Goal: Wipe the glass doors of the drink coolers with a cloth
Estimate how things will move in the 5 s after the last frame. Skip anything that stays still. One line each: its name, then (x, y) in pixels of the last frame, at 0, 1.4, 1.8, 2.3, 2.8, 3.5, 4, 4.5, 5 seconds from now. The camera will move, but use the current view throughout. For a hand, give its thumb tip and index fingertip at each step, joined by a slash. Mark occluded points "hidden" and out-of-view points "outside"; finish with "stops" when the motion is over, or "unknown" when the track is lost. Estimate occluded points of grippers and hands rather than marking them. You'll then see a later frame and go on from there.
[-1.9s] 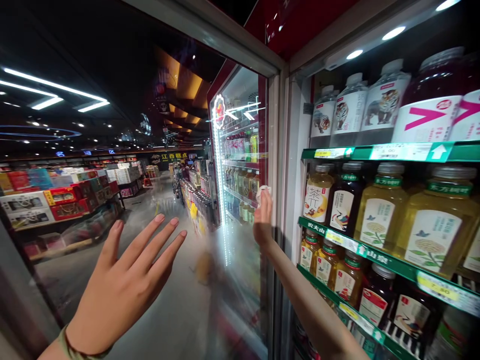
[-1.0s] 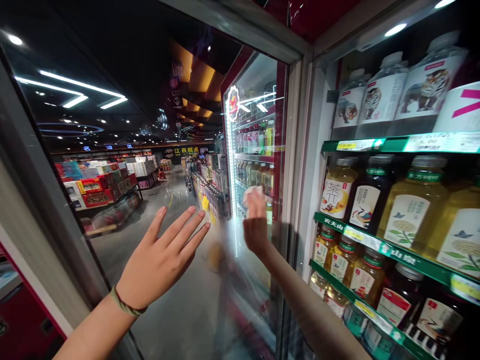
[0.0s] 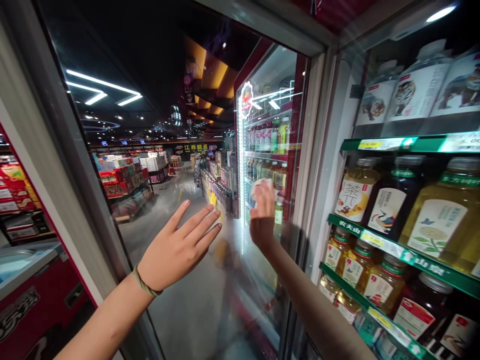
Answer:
white cloth: (262, 189) (273, 187) (300, 180) (302, 183) (301, 198) (280, 209) (278, 206) (284, 197) (281, 194)
glass cooler door: (210, 206) (204, 203) (215, 205) (232, 201) (233, 211) (225, 211) (226, 215) (224, 215) (228, 219)
left hand: (210, 241)/(221, 228) (218, 232)/(231, 220) (270, 227)/(273, 215) (270, 230)/(277, 218) (271, 234)/(277, 221) (257, 226)/(265, 217) (258, 223)/(258, 219) (252, 230)/(259, 221) (241, 239)/(256, 221)
right hand: (253, 212)/(253, 188) (270, 201)/(272, 181) (290, 195)/(294, 177) (291, 201)/(298, 182) (290, 216)/(297, 199) (276, 221)/(276, 205) (273, 220)/(276, 204) (275, 215)/(281, 196) (273, 212)/(273, 193)

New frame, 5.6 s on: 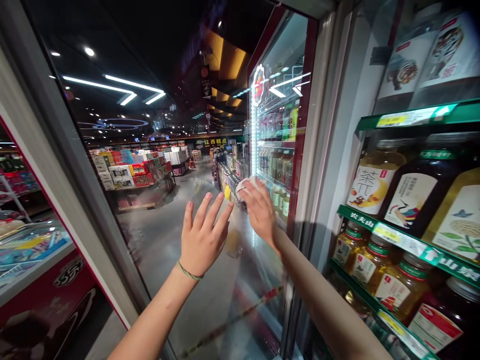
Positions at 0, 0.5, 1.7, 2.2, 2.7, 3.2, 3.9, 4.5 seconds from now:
white cloth: (245, 189) (242, 190) (251, 198) (248, 198) (258, 184) (243, 178) (245, 182) (241, 200)
left hand: (224, 224)/(234, 204) (224, 223)/(233, 204) (224, 223)/(233, 207) (224, 223)/(235, 206) (224, 223)/(232, 207) (222, 222)/(231, 207) (222, 223)/(230, 208) (215, 227)/(224, 214)
right hand: (254, 200)/(245, 186) (251, 200)/(241, 188) (256, 209)/(248, 195) (254, 209)/(246, 194) (255, 200)/(248, 184) (246, 197)/(236, 183) (249, 196)/(237, 182) (246, 210)/(235, 199)

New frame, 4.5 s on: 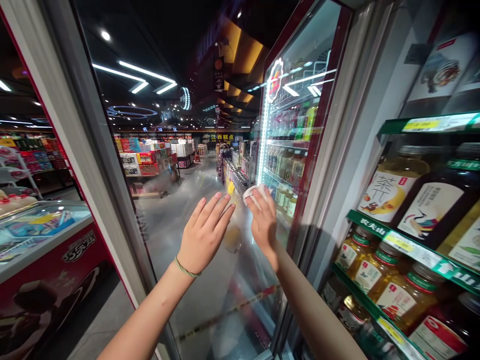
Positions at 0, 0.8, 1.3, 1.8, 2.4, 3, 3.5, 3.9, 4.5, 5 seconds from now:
white cloth: (253, 194) (251, 192) (250, 181) (238, 182) (228, 174) (221, 170) (217, 171) (225, 178) (230, 186) (240, 195)
left hand: (225, 219)/(236, 206) (217, 220)/(225, 207) (215, 220)/(223, 211) (214, 219)/(224, 211) (210, 221)/(220, 215) (209, 222)/(218, 217) stops
right hand: (256, 205)/(248, 193) (253, 206)/(244, 195) (251, 201)/(241, 188) (244, 201)/(229, 189) (236, 193)/(217, 182) (232, 192)/(212, 180) (232, 183)/(207, 173) (241, 194)/(219, 185) (241, 204)/(223, 196) (246, 206)/(231, 196)

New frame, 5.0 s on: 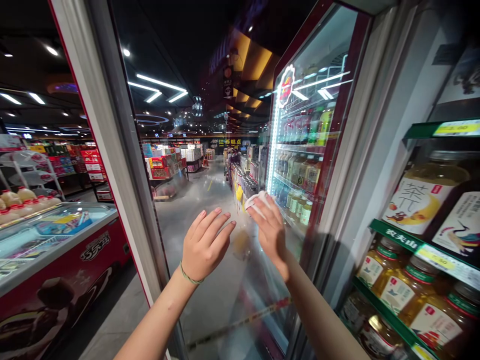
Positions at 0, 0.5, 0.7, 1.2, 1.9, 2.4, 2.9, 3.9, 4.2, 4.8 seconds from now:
white cloth: (256, 201) (267, 196) (253, 205) (278, 192) (285, 184) (269, 200) (310, 186) (266, 201) (262, 192) (246, 182)
left hand: (224, 229)/(235, 224) (223, 230)/(235, 224) (223, 230)/(235, 224) (222, 231)/(234, 225) (222, 232)/(235, 224) (223, 230)/(234, 224) (224, 230)/(235, 223) (222, 231)/(232, 225) (219, 229)/(230, 222) (190, 217)/(205, 204)
right hand: (262, 213)/(248, 202) (266, 214)/(255, 202) (264, 217)/(248, 208) (272, 213)/(263, 199) (273, 208)/(269, 191) (280, 208)/(267, 197) (300, 206)/(295, 191) (262, 215)/(250, 206) (259, 209)/(247, 198) (247, 204)/(231, 192)

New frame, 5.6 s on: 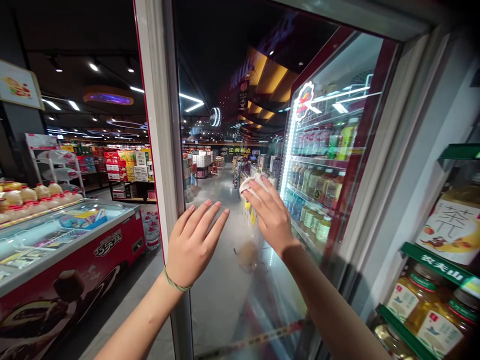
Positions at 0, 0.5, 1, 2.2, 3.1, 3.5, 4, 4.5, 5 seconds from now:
white cloth: (251, 185) (267, 186) (259, 188) (253, 218) (252, 232) (242, 220) (235, 203) (223, 184) (226, 168)
glass cooler door: (261, 208) (264, 212) (264, 211) (260, 211) (258, 207) (256, 203) (243, 195) (233, 196) (230, 198)
left hand: (215, 224)/(229, 212) (215, 226)/(232, 213) (216, 225)/(230, 214) (215, 226)/(227, 216) (213, 226)/(227, 214) (212, 222)/(223, 215) (198, 219)/(208, 216) (184, 216)/(194, 215) (174, 211)/(179, 208)
right hand: (265, 204)/(250, 190) (266, 205)/(253, 190) (269, 211)/(255, 198) (265, 235)/(251, 223) (263, 241)/(248, 231) (253, 236)/(237, 226) (234, 215)/(222, 201) (227, 207)/(211, 191) (229, 189)/(215, 170)

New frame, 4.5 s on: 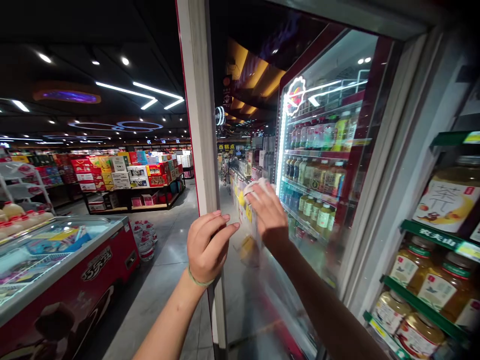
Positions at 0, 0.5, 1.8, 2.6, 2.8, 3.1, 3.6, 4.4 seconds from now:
white cloth: (256, 189) (263, 172) (230, 193) (249, 202) (246, 213) (242, 220) (233, 227) (289, 222)
glass cooler door: (279, 202) (279, 204) (280, 210) (280, 215) (278, 216) (278, 217) (274, 213) (274, 210)
left hand: (224, 230)/(239, 227) (212, 226)/(223, 222) (215, 236)/(218, 221) (216, 247)/(220, 230) (212, 248)/(220, 231) (213, 245)/(222, 231) (213, 243)/(223, 229) (234, 243)/(250, 230)
right hand: (260, 212)/(249, 199) (265, 194)/(256, 176) (247, 212)/(229, 201) (251, 225)/(236, 215) (248, 229)/(230, 221) (245, 234)/(228, 227) (241, 242)/(225, 235) (279, 240)/(269, 227)

